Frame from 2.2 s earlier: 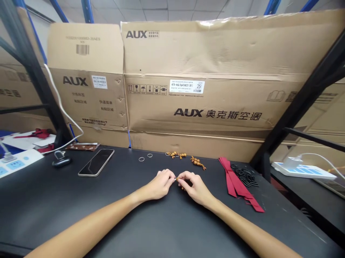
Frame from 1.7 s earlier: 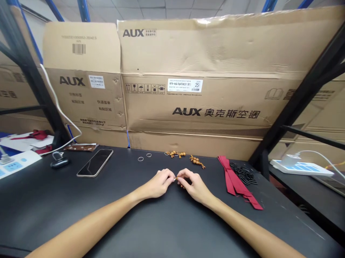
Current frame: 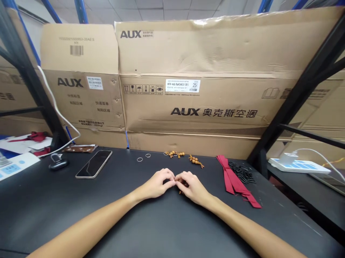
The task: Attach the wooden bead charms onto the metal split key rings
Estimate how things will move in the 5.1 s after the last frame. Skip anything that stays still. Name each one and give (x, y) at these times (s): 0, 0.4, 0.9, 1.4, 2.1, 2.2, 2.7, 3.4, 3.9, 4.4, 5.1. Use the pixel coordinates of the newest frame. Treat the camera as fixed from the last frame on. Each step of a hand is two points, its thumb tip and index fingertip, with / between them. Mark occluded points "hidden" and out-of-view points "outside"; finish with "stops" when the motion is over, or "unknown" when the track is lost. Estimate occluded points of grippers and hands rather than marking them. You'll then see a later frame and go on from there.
wooden bead charm: (181, 187) (180, 186) hidden hidden (177, 181) (176, 179) (172, 156) stops
metal split key ring: (176, 182) hidden hidden hidden hidden (173, 179) (165, 156) stops
wooden bead charm: (197, 163) (197, 163) (197, 163) (197, 163) (197, 163) (197, 163) (197, 163) (197, 163) (197, 163) (195, 162) (182, 173)
left hand: (176, 182)/(175, 186) (176, 184)/(174, 185) (175, 184)/(175, 186) (175, 185)/(174, 186) (173, 183)/(173, 186) (172, 181)/(171, 183) (171, 181)/(171, 172) (170, 181)/(170, 172) (170, 181)/(171, 172) (159, 169)/(148, 161) (167, 178)/(170, 175)
right hand: (176, 181)/(175, 183) (177, 181)/(177, 184) (177, 181)/(177, 185) (177, 181)/(176, 184) (178, 177)/(177, 178) (181, 173)/(180, 173) (176, 181)/(176, 171) (176, 182)/(176, 171) (176, 182)/(176, 171) (190, 170)/(191, 161) (184, 176)/(180, 168)

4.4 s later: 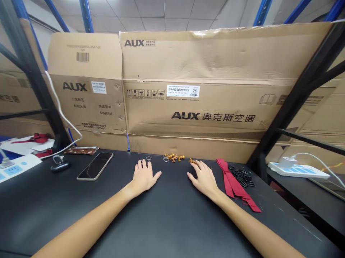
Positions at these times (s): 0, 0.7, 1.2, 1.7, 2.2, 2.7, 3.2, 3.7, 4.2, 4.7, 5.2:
wooden bead charm: (196, 165) (182, 176) (180, 177) (178, 177) (178, 177) (181, 179) (180, 178) (177, 181) (177, 183) stops
metal split key ring: hidden hidden (168, 177) (167, 178) (167, 179) (166, 179) (169, 178) (173, 180) (173, 180) stops
left hand: (160, 172)/(149, 163) (167, 181)/(170, 178) (168, 179)/(167, 181) (167, 179)/(166, 181) (168, 180)/(167, 181) (167, 179)/(166, 181) (169, 179)/(168, 183) (172, 180)/(172, 185) (174, 182)/(173, 188) stops
right hand: (190, 173)/(191, 164) (184, 179)/(180, 171) (186, 181)/(179, 174) (183, 181)/(181, 181) (182, 180)/(177, 179) (182, 180)/(180, 183) (182, 181)/(182, 183) (177, 179)/(179, 185) stops

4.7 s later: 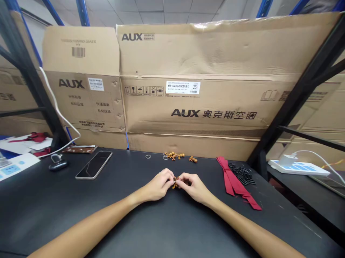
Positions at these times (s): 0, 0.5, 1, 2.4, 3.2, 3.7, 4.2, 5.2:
wooden bead charm: (176, 183) (178, 183) (176, 181) (179, 181) (178, 180) (176, 180) (178, 181) (174, 161)
metal split key ring: (174, 181) (174, 181) (172, 181) (175, 183) (175, 183) (174, 183) (174, 184) (170, 161)
left hand: (175, 180)/(173, 187) (175, 181)/(172, 187) (171, 179)/(171, 183) (174, 185)/(174, 187) (174, 185)/(174, 188) (174, 186)/(174, 188) (173, 184)/(174, 188) (171, 183)/(172, 175)
right hand: (176, 181)/(178, 186) (177, 179)/(180, 185) (178, 182)/(176, 181) (179, 182)/(179, 183) (178, 182)/(179, 184) (177, 184)/(177, 186) (178, 182)/(178, 183) (176, 186)/(174, 174)

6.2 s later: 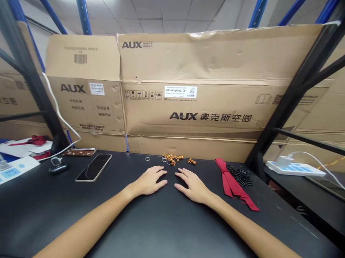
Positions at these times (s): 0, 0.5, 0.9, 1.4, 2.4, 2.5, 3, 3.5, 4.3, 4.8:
wooden bead charm: (191, 161) (188, 164) (178, 178) (178, 180) (178, 180) (178, 180) (178, 180) (178, 184) stops
metal split key ring: (147, 158) (159, 170) (171, 182) (168, 182) (167, 183) (166, 180) (166, 180) (169, 181) (172, 182) (173, 183)
left hand: (166, 182)/(167, 172) (156, 170)/(155, 164) (169, 183)/(175, 180) (170, 183)/(169, 186) (165, 183)/(167, 185) (166, 181)/(166, 185) (166, 181)/(165, 185) (168, 180)/(167, 186) (172, 180)/(170, 187) (173, 181)/(170, 189)
right hand: (176, 186)/(175, 174) (190, 171)/(188, 167) (182, 181)/(181, 182) (181, 183)/(180, 183) (181, 183)/(181, 184) (181, 183)/(181, 184) (181, 183)/(180, 181) (178, 186)/(173, 184) (178, 185)/(173, 181) (177, 185)/(175, 185)

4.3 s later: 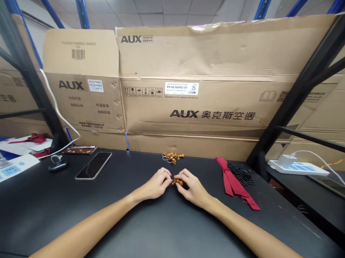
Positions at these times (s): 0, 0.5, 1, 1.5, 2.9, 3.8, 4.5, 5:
right hand: (178, 184)/(173, 179) (177, 184)/(175, 184) (178, 184)/(176, 185) (177, 185)/(177, 186) (178, 183)/(175, 184) (177, 186)/(174, 185) (179, 181)/(178, 181) (177, 180)/(177, 180)

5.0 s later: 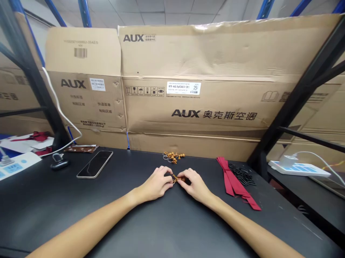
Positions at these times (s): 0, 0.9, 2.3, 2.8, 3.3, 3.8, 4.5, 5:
wooden bead charm: (180, 179) (176, 163) (176, 163) (176, 163) (176, 163) (176, 164) (178, 180) (178, 180)
metal split key ring: (174, 181) (172, 166) (172, 166) (172, 166) (172, 166) (172, 166) (178, 186) (172, 182)
left hand: (172, 184)/(173, 186) (170, 184)/(171, 173) unknown
right hand: (178, 180)/(178, 179) (178, 182)/(176, 173) unknown

